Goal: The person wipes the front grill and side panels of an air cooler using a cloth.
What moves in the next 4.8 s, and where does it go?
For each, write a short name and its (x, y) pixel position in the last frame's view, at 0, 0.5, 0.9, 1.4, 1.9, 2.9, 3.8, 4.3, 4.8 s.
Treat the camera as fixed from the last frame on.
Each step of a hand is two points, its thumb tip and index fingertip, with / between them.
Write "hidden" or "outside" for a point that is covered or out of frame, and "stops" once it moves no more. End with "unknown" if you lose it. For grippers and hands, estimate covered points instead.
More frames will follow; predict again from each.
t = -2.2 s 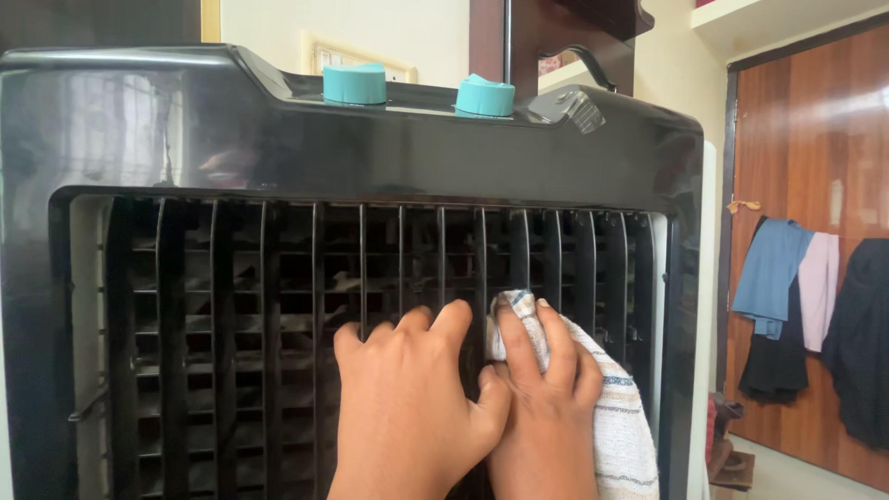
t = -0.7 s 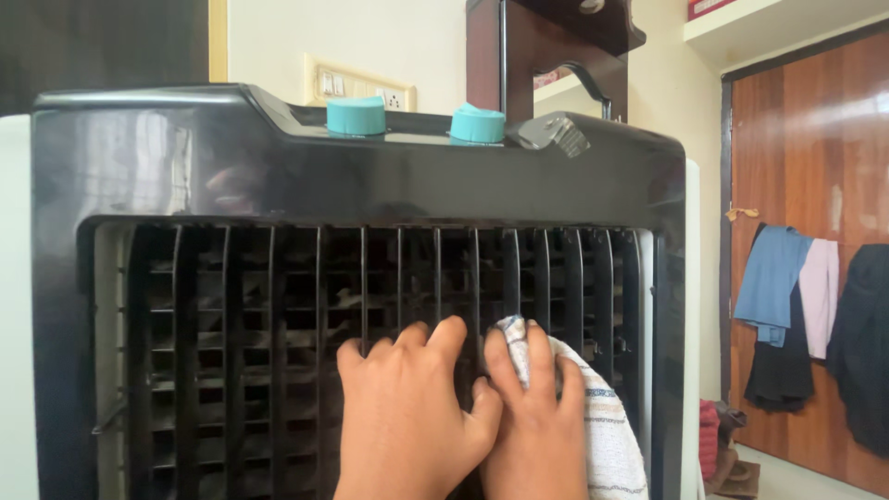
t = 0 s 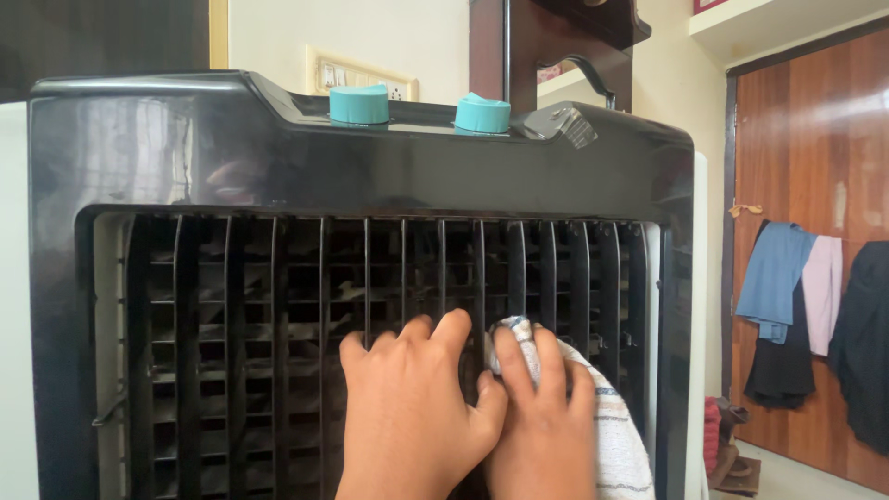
white checked cloth: (597, 396) (598, 398) (598, 402) (524, 384) (587, 402) (563, 354) (545, 351) (533, 351) (535, 348)
left hand: (485, 381)/(460, 342) (488, 382)/(461, 346) (487, 382)/(462, 346) (490, 378)/(461, 339) (478, 381)/(450, 354) stops
right hand: (487, 397)/(490, 373) (492, 400)/(486, 370) (487, 403)/(487, 373) (504, 456)/(498, 418) (622, 431)/(588, 385) (528, 411)/(532, 397) (535, 406)/(510, 377) (527, 403)/(526, 392) (533, 412)/(519, 396)

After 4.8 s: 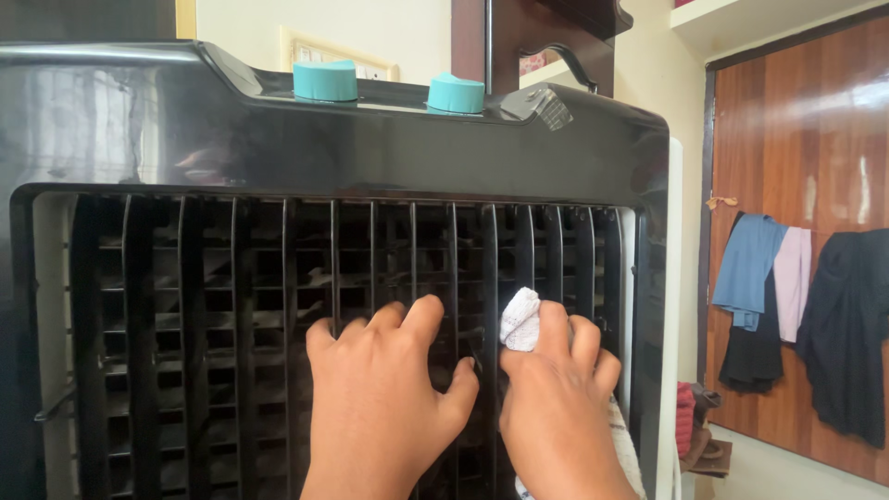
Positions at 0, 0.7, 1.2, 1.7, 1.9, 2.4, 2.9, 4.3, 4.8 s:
white checked cloth: (521, 326) (518, 330) (519, 333) (518, 336) (520, 339) (516, 339) (519, 368) (559, 359) (562, 358)
right hand: (518, 392)/(503, 375) (517, 389)/(508, 371) (515, 390)/(502, 371) (516, 391)/(504, 366) (515, 393)/(499, 359) (513, 389)/(500, 364) (513, 424)/(503, 381) (552, 343)/(561, 329) (553, 347)/(560, 339)

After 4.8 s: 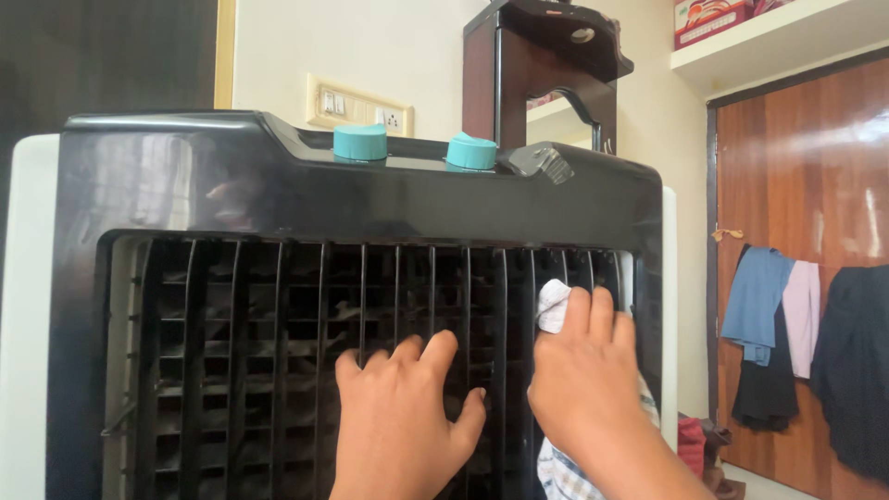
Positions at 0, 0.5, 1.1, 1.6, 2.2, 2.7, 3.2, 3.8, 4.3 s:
white checked cloth: (563, 389) (595, 394) (562, 394) (575, 398) (556, 370) (555, 368) (550, 365) (554, 371) (548, 372)
right hand: (554, 379)/(560, 371) (631, 434)/(579, 422) (585, 397)/(558, 350) (567, 440)/(554, 417) (561, 423)/(551, 409) (559, 427)/(541, 402) (560, 416)/(558, 404) (543, 416)/(531, 401) (559, 431)/(545, 417)

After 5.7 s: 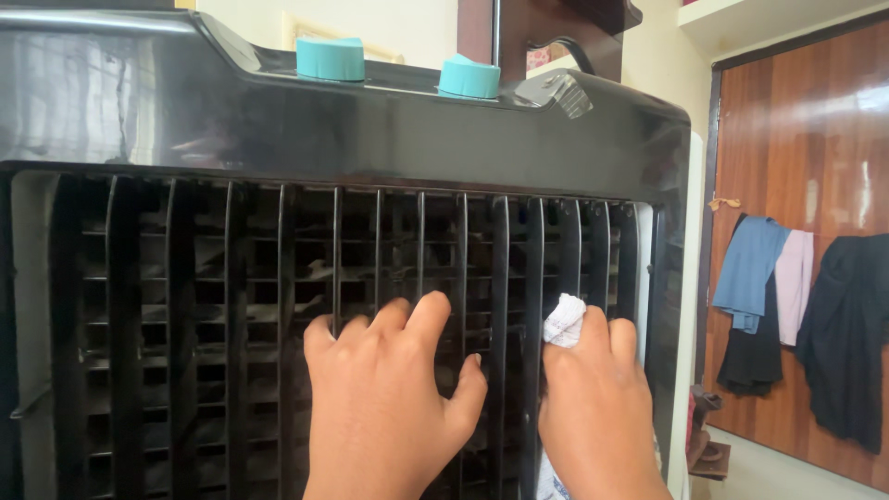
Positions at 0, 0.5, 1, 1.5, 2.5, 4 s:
white checked cloth: (563, 329) (564, 329) (559, 329) (561, 331) (586, 433) (601, 373)
left hand: (469, 361)/(434, 326) (469, 361)/(435, 324) (466, 365)/(432, 324) (467, 363)/(433, 330) (464, 363)/(432, 318) (443, 375)/(412, 331)
right hand: (565, 390)/(553, 368) (544, 383)/(539, 359) (560, 388)/(545, 366) (553, 392)/(533, 361) (560, 432)/(568, 420) (597, 382)/(597, 390)

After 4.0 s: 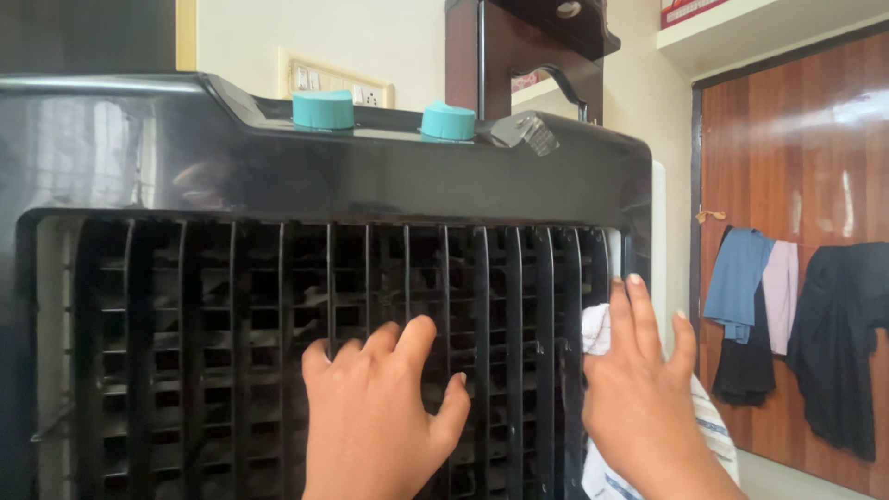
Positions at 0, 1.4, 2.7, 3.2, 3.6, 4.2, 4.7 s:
white checked cloth: (604, 375) (598, 386) (653, 378) (635, 410) (640, 417) (637, 430) (628, 423)
left hand: (453, 379)/(422, 339) (459, 386)/(417, 354) (436, 385)/(403, 343) (436, 387)/(403, 342) (441, 379)/(406, 341) (435, 381)/(398, 342) (431, 381)/(392, 345)
right hand: (601, 384)/(601, 392) (599, 400)/(596, 393) (689, 384)/(648, 331) (614, 343)/(600, 335) (611, 333)/(598, 330) (612, 344)/(597, 335) (610, 346)/(606, 336)

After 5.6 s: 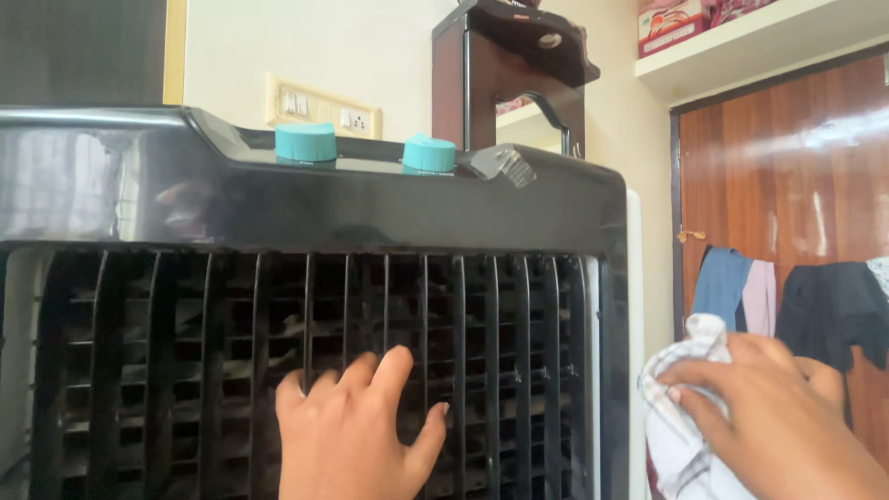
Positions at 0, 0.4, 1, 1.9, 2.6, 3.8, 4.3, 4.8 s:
white checked cloth: (678, 417) (595, 399) (587, 411) (628, 413) (637, 424) (527, 366) (490, 359) (481, 389)
left hand: (430, 412)/(397, 369) (424, 416)/(392, 372) (424, 414)/(391, 368) (423, 422)/(391, 372) (434, 412)/(401, 360) (439, 405)/(406, 355) (428, 425)/(412, 343) (443, 422)/(420, 354)
right hand: (685, 404)/(676, 385) (586, 362)/(576, 340) (611, 409)/(582, 392) (607, 341)/(603, 335) (631, 428)/(622, 422) (588, 331)/(588, 253) (474, 355)/(504, 344) (442, 338)/(500, 350)

